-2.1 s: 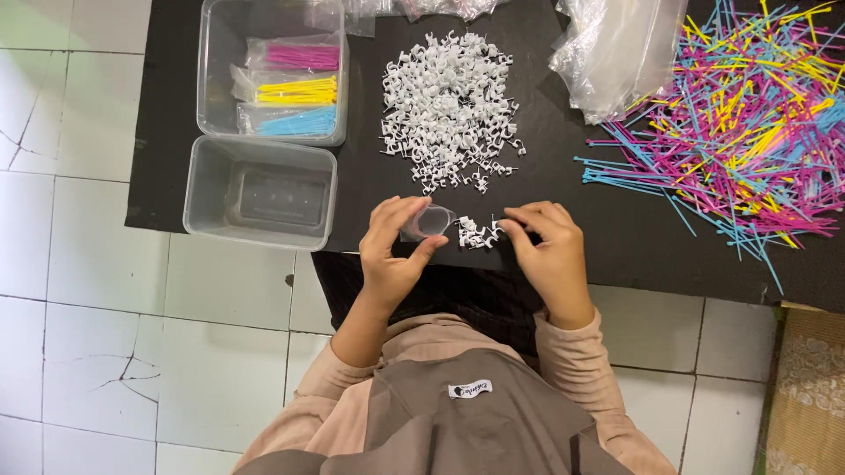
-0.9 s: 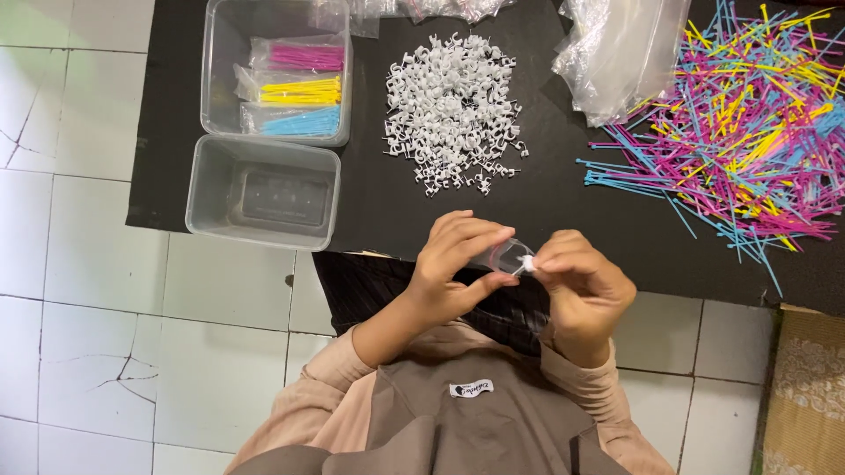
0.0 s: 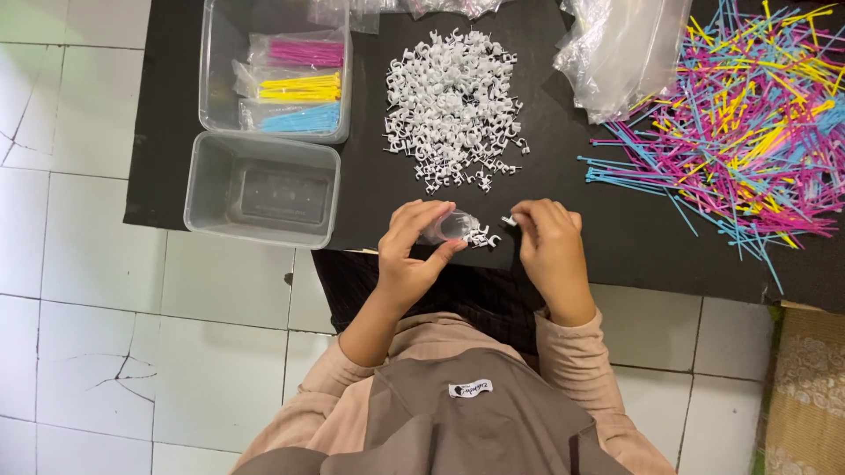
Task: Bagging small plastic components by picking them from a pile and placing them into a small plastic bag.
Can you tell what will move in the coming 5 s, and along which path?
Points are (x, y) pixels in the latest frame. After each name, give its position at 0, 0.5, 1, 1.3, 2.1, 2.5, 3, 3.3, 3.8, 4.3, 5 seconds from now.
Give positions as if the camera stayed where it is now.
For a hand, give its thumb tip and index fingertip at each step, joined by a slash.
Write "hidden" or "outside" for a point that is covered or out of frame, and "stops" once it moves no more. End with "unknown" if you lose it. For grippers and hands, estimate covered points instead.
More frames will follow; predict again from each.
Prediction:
small clear zip bag: (450, 227) (493, 246) (504, 253) (471, 237) (436, 231) (475, 245) (502, 258) (462, 235) (428, 227) (444, 232) (479, 248)
white cable clip: (508, 220) (559, 246) (518, 257) hidden hidden hidden hidden hidden hidden hidden hidden
white cable clip: hidden hidden hidden hidden (497, 229) (551, 246) hidden hidden hidden hidden hidden
left hand: (466, 240)/(446, 205) (507, 269)/(496, 227) (518, 276)/(508, 231) (488, 258)/(471, 217) (457, 244)/(436, 209) (492, 266)/(477, 225) (518, 282)/(508, 238) (480, 255)/(462, 213) (447, 240)/(425, 207) (462, 246)/(443, 209) (498, 270)/(482, 225)
right hand: (515, 216)/(514, 216) (556, 243)/(560, 235) (523, 263)/(532, 251) (539, 234)/(542, 227) (500, 235)/(500, 230) (547, 250)/(549, 247) (523, 267)/(529, 260) (535, 223)/(536, 213) (481, 214)/(477, 206) (505, 208)/(503, 206) (506, 255)/(509, 263)

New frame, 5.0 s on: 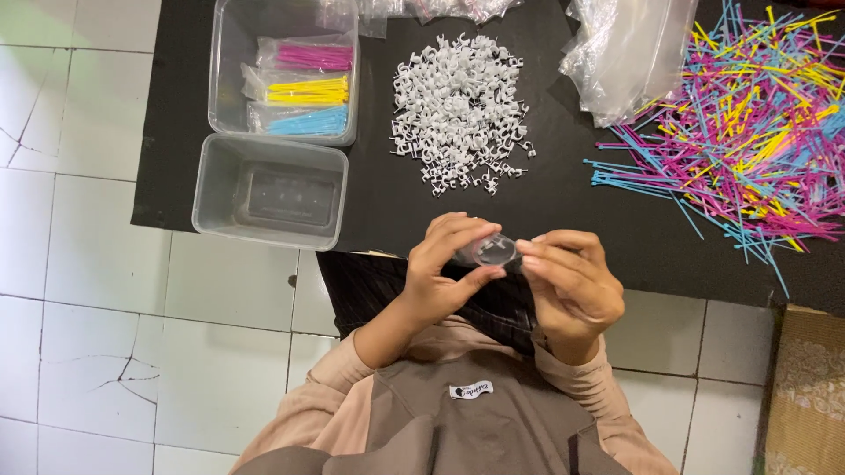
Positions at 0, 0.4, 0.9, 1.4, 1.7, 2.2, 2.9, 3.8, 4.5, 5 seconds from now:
small clear zip bag: (487, 251) (439, 227) (455, 235) (501, 281) (479, 265) (432, 239) (446, 241) (455, 241) (436, 233) (483, 257)
white cable clip: (502, 243) (503, 242) (513, 237) (521, 294) hidden hidden hidden hidden hidden hidden
white cable clip: hidden hidden hidden hidden hidden (475, 228) (502, 222) hidden hidden hidden
white cable clip: hidden hidden hidden hidden hidden hidden (484, 224) (484, 224) (493, 219) (526, 257)
left hand: (506, 272)/(491, 228) (456, 240)/(435, 206) (475, 249)/(455, 211) (512, 304)/(501, 261) (495, 287)/(479, 244) (450, 252)/(427, 218) (463, 257)/(442, 221) (471, 261)/(453, 221) (453, 246)/(432, 212) (500, 277)/(486, 237)
right hand: (515, 258)/(518, 265) (503, 248)/(506, 231) (510, 238)/(516, 235) (520, 290)/(531, 293) (536, 265)/(537, 261) (478, 225)/(472, 215) (512, 217)/(505, 217) (527, 230)/(524, 222) (498, 225)/(496, 222) (532, 265)/(531, 261)

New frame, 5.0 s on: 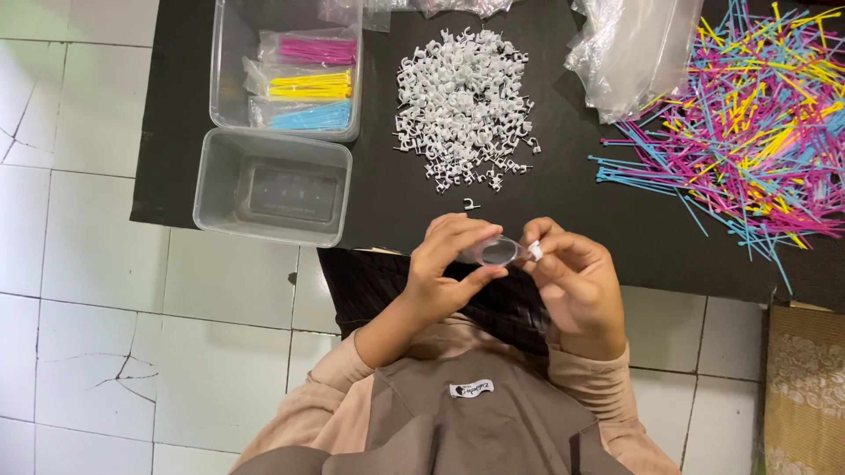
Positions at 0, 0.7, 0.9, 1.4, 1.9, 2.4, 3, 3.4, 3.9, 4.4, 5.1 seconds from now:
small clear zip bag: (491, 251) (436, 223) (438, 225) (446, 226) (481, 241) (475, 237) (437, 230) (445, 230) (451, 231) (496, 250) (487, 241)
white cable clip: (470, 203) (470, 203) (468, 201) (488, 200) (526, 233) hidden hidden hidden hidden hidden hidden
white cable clip: hidden hidden hidden hidden hidden hidden (483, 233) (487, 233) (497, 224) (525, 256) hidden
left hand: (508, 271)/(495, 231) (455, 235)/(433, 202) (456, 236)/(435, 204) (462, 238)/(443, 206) (499, 259)/(485, 222) (490, 253)/(474, 216) (455, 241)/(435, 210) (460, 241)/(442, 210) (466, 241)/(450, 208) (514, 271)/(501, 230) (502, 258)/(489, 222)
right hand: (540, 259)/(538, 255) (490, 215)/(486, 206) (469, 206)/(473, 196) (483, 206)/(488, 202) (512, 247)/(542, 233) (520, 229)/(527, 231) (487, 238)/(490, 233) (485, 239)/(490, 230) (499, 226)/(498, 225) (534, 259)/(529, 258) (525, 235)/(529, 230)

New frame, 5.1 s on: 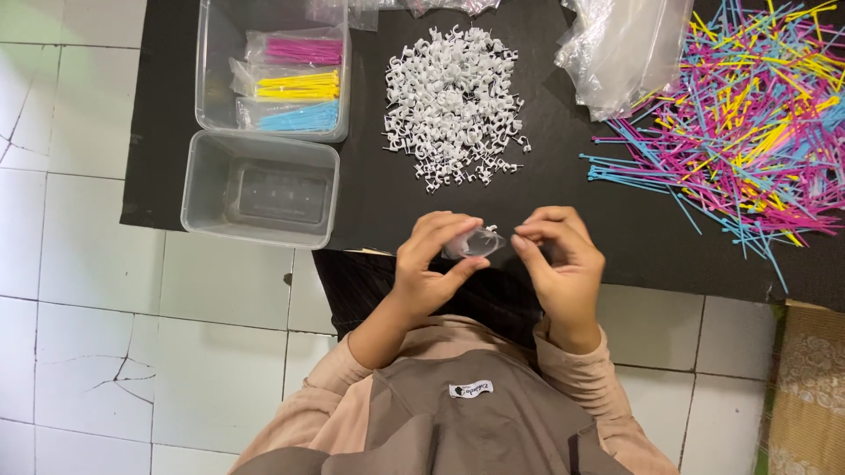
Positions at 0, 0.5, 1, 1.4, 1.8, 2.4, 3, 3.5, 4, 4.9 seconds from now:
small clear zip bag: (473, 243) (458, 234) (478, 247) (507, 274) (493, 262) (450, 242) (503, 266) (514, 275) (499, 268) (431, 240)
white cable clip: (491, 230) (491, 234) (535, 255) (553, 292) hidden hidden hidden hidden hidden hidden
white cable clip: hidden hidden hidden hidden hidden hidden (566, 276) (547, 285) hidden hidden
left hand: (489, 260)/(474, 223) (472, 246)/(456, 213) (493, 262)/(478, 226) (522, 293)/(513, 254) (507, 283)/(495, 244) (466, 254)/(446, 222) (520, 288)/(508, 246) (528, 296)/(518, 254) (514, 288)/(502, 248) (449, 249)/(427, 218)
right hand: (513, 236)/(516, 231) (486, 238)/(492, 228) (522, 267)/(535, 247) (547, 310)/(553, 282) (539, 269)/(537, 242) (491, 241)/(486, 230) (564, 302)/(566, 283) (563, 287)/(549, 287) (550, 262)/(547, 260) (470, 233)/(476, 236)

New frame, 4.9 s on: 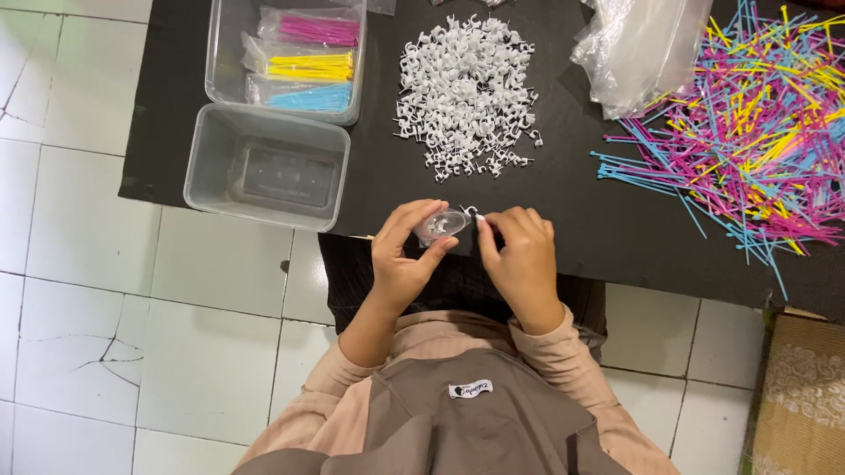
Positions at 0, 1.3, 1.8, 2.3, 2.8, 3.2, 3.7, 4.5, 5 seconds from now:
small clear zip bag: (441, 226) (450, 226) (437, 223) (495, 249) (508, 252) (501, 239) (490, 232) (496, 237) (497, 240)
white cable clip: (470, 211) (470, 211) (475, 211) (542, 255) (522, 250) hidden hidden hidden hidden
left hand: (458, 236)/(439, 203) (465, 241)/(447, 205) (454, 234)/(434, 203) (513, 272)/(500, 230) (524, 272)/(515, 232) (516, 257)/(501, 218) (502, 254)/(483, 199) (493, 247)/(485, 227) (495, 233)/(493, 231)
right hand: (478, 223)/(484, 226) (496, 214)/(496, 204) (469, 219)/(477, 215) (543, 261)/(540, 260) (528, 261)/(537, 254) (523, 251)/(537, 213) (506, 241)/(521, 203) (510, 235)/(517, 227) (504, 233)/(507, 232)

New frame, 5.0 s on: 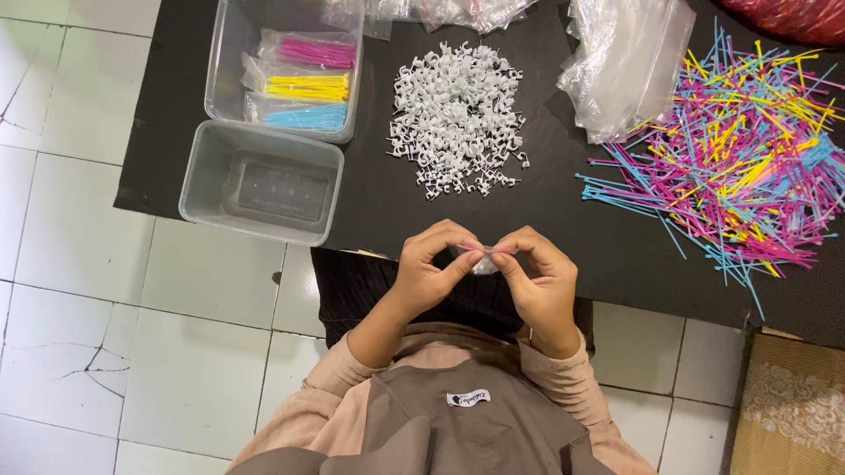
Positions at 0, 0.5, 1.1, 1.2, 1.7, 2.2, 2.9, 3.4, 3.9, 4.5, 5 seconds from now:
small clear zip bag: (483, 259) (490, 253) (495, 206) (498, 204) (492, 207) (499, 215) (497, 206) (487, 211) (350, 214) (266, 198) (282, 208)
left hand: (481, 252)/(480, 250) (488, 243)/(486, 243) (491, 220)/(485, 191) (497, 229)/(492, 200) (490, 225)/(482, 219) (496, 234)/(491, 205) (489, 225)/(480, 212) (476, 220)/(468, 214) (313, 213)/(317, 210) (259, 214)/(242, 195) (281, 213)/(279, 208)
right hand: (490, 252)/(493, 251) (497, 239)/(497, 250) (493, 230)/(509, 204) (497, 226)/(517, 198) (490, 229)/(500, 213) (495, 221)/(501, 214) (495, 219)/(501, 210) (480, 220)/(490, 214) (365, 218)/(366, 200) (278, 190)/(272, 185) (289, 204)/(291, 211)

